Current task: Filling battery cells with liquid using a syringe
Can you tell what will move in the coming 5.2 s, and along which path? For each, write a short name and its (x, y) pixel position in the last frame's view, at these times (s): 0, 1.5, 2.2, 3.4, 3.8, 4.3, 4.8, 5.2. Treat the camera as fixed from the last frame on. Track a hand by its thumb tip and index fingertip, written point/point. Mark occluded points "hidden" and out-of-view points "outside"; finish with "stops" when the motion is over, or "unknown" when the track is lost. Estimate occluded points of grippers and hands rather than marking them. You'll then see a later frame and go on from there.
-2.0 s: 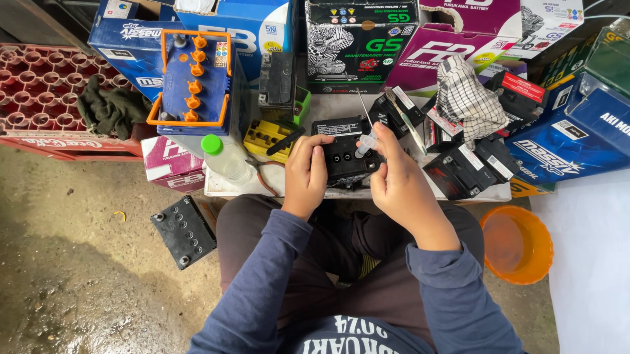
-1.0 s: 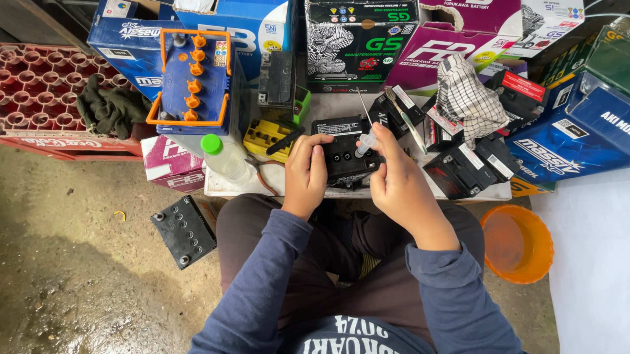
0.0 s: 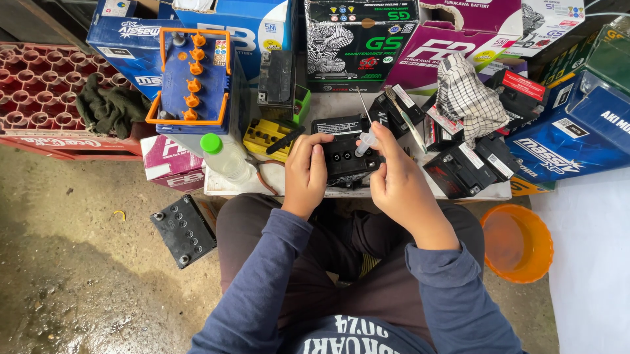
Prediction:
clear plastic syringe: (367, 142) (366, 142) (366, 142) (364, 143) (363, 145) (365, 145) (367, 149) (375, 155)
right hand: (388, 164)/(378, 122) (388, 165)/(376, 121) (387, 166)/(375, 123) (360, 148)/(361, 122) (360, 149)/(356, 131) (362, 150)/(355, 133) (364, 153)/(362, 137) (373, 160)/(373, 147)

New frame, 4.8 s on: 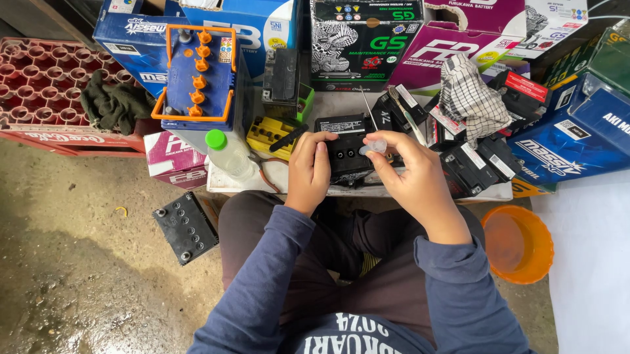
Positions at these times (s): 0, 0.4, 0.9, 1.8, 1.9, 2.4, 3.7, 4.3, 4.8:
clear plastic syringe: (373, 148) (381, 154) (390, 171) (459, 201) (476, 208) (533, 260) (535, 272) stops
left hand: (318, 143)/(336, 138) (319, 143)/(335, 138) (320, 142)/(337, 137) (346, 153)/(345, 127) (365, 168)/(365, 142) (505, 268)/(530, 255) (523, 286)/(529, 276) (523, 285)/(523, 280) (524, 286)/(523, 281)
right hand: (371, 151)/(369, 136) (379, 159)/(379, 145) (395, 181)/(394, 167) (454, 216)/(454, 201) (470, 224)/(470, 207) (522, 273)/(527, 259) (533, 281)/(539, 278) (531, 276)/(534, 272) (537, 279)/(537, 273)

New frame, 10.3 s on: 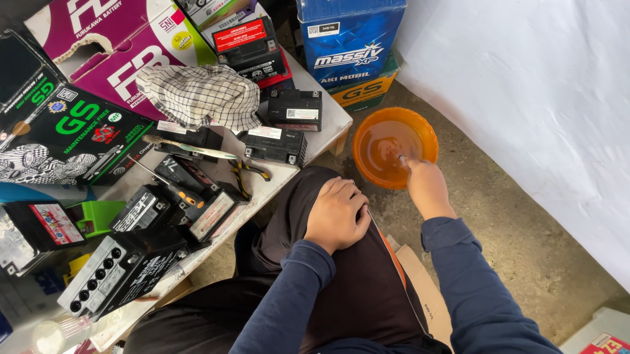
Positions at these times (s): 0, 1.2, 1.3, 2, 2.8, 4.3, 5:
clear plastic syringe: (404, 161) (404, 162) (404, 163) (404, 163) (402, 166) (388, 169) (379, 152)
left hand: (365, 206)/(364, 204) (365, 207)/(364, 204) (365, 207)/(364, 204) (364, 206)/(363, 204) (365, 205)/(363, 204) (364, 205)/(367, 188) (349, 200)/(352, 175)
right hand: (413, 169)/(407, 163) (411, 175)/(403, 162) (411, 175)/(402, 161) (410, 176)/(402, 161) (407, 176)/(405, 168) (397, 174)/(398, 168) (387, 160)/(389, 150)

